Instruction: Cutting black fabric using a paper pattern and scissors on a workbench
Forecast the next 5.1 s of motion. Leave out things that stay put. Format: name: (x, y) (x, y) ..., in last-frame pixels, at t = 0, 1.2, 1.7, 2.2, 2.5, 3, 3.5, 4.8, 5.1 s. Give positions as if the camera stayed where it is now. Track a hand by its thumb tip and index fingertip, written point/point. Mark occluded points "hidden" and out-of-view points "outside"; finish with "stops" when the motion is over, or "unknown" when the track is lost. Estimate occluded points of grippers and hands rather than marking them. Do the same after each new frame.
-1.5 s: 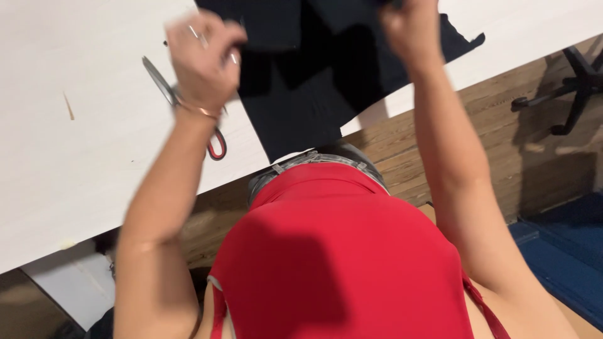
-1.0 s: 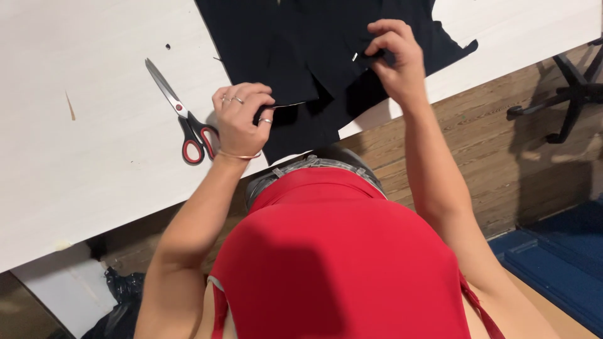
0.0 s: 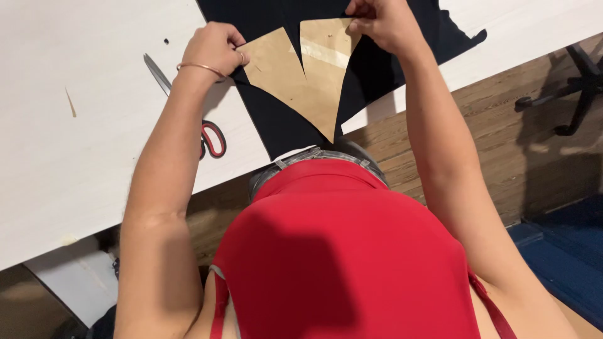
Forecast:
brown paper pattern with pinned black fabric piece: (306, 75) (306, 47) (331, 52) (301, 48) (298, 50) (300, 40) (307, 58) (307, 74) (307, 68)
left hand: (246, 60)/(243, 54) (283, 25)/(283, 1) (306, 131)/(301, 112) (273, 131)/(273, 119) (289, 103)/(278, 103) (281, 88)/(277, 93) (285, 114)/(289, 108) (254, 76)/(249, 69) (248, 73)/(244, 65)
right hand: (353, 28)/(350, 15) (349, 80)/(360, 74) unknown

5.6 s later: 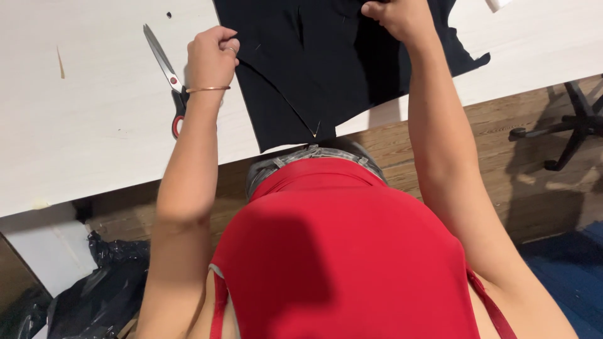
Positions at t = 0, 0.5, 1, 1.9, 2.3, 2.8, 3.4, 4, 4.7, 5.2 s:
left hand: (230, 46)/(239, 39) (233, 38)/(234, 37) (295, 70)/(306, 59) (255, 57)/(246, 27) (252, 51)/(245, 41) (230, 45)/(231, 51) (283, 37)/(288, 11) (356, 41)/(368, 2) (391, 27)/(390, 1) (167, 87)/(179, 85)
right hand: (365, 9)/(382, 14) outside (354, 21)/(359, 4) (358, 10)/outside (364, 7)/outside (363, 2)/outside outside/(388, 1) (428, 3)/(431, 2) (454, 74)/(455, 72) (379, 140)/(379, 140)

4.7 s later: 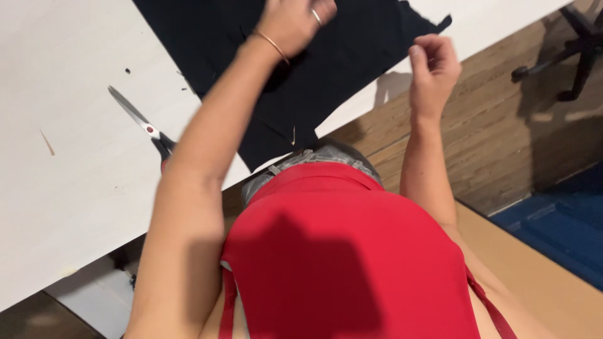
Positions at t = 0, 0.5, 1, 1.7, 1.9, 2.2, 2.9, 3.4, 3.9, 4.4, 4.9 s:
scissors with black and red handles: (154, 134) (154, 144) (183, 160) (296, 218) (295, 210) (295, 202) (296, 182) (294, 174) (293, 166) (291, 159) (291, 151)
left hand: (341, 21)/outside (148, 138)/(158, 133) (181, 165)/(186, 151) (259, 136)/(270, 120) (264, 152)/(273, 138) (268, 154)/(267, 149) (267, 145)/(280, 130) (274, 103)/(278, 75) (274, 100)/(277, 73) (273, 99)/(276, 75) (265, 90)/(272, 79)
right hand: (415, 50)/(415, 48) (359, 134)/(359, 135) (226, 191)/(213, 190) (291, 241)/(298, 211) (300, 236)/(298, 210) (303, 223)/(297, 199) (287, 202)/(297, 180) (286, 196)/(297, 174) (283, 187)/(296, 168) (281, 180)/(294, 161) (280, 173)/(293, 153)

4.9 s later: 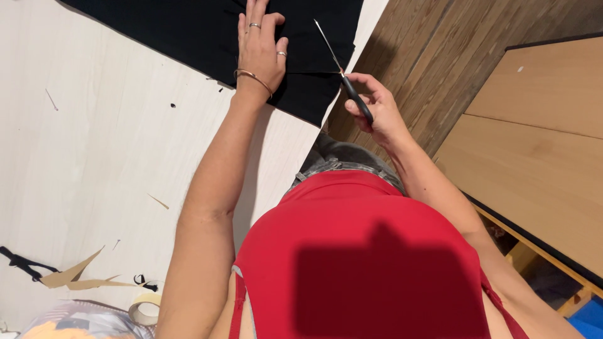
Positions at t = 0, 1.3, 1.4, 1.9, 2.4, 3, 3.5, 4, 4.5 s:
scissors with black and red handles: (344, 76) (334, 58) (333, 58) (327, 49) (321, 36) (315, 32) (310, 25) (306, 18) (302, 6)
left hand: (284, 43)/(284, 27) (273, 43)/(282, 27) (271, 43)/(281, 26) (269, 45)/(280, 23) (268, 45)/(280, 22) (266, 48)/(279, 21) (265, 50)/(278, 17) (262, 48)/(275, 12) (267, 49)/(277, 14)
right hand: (346, 106)/(346, 81) (335, 86)/(335, 63) (334, 85)/(335, 62) (328, 76)/(330, 55) (322, 64)/(324, 45) (316, 58)/(319, 39) (306, 52)/(311, 33) (301, 44)/(307, 25) (297, 29)/(303, 12)

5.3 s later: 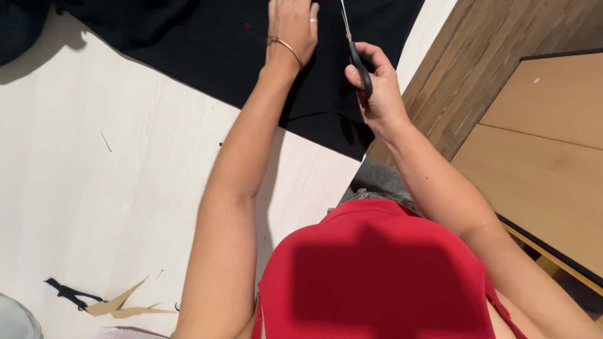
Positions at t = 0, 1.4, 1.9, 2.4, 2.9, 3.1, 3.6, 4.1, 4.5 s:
scissors with black and red handles: (351, 40) (347, 25) (343, 15) (340, 5) (342, 1) (343, 1) outside outside outside
left hand: (316, 5)/(313, 0) outside outside outside stops
right hand: (344, 68)/(351, 49) (340, 50)/(346, 33) (337, 38)/(345, 23) (333, 24)/(339, 11) (334, 13)/(339, 0) (333, 12)/outside (332, 9)/outside outside outside

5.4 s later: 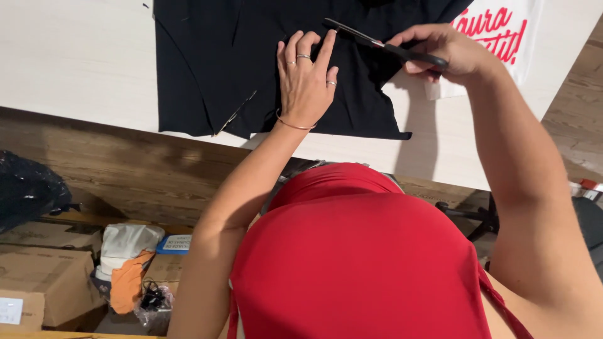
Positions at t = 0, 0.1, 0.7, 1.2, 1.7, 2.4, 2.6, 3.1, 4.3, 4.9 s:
scissors with black and red handles: (383, 45) (383, 43) (381, 37) (382, 42) (377, 41) (367, 39) (360, 38) (356, 36) (339, 30) (322, 22)
left hand: (334, 71)/(333, 33) (335, 71)/(332, 34) (334, 71)/(330, 34) (335, 72)/(335, 39) (353, 74)/(336, 35) (354, 74)/(338, 36) (353, 74)/(338, 36) (354, 74)/(339, 37) (351, 77)/(338, 40) (348, 81)/(336, 46)
right hand: (406, 70)/(390, 49) (406, 64)/(389, 45) (406, 56)/(389, 39) (405, 64)/(387, 45) (403, 60)/(385, 43) (389, 60)/(374, 41) (383, 59)/(367, 38) (379, 58)/(362, 37) (359, 53)/(344, 32) (343, 46)/(330, 25)

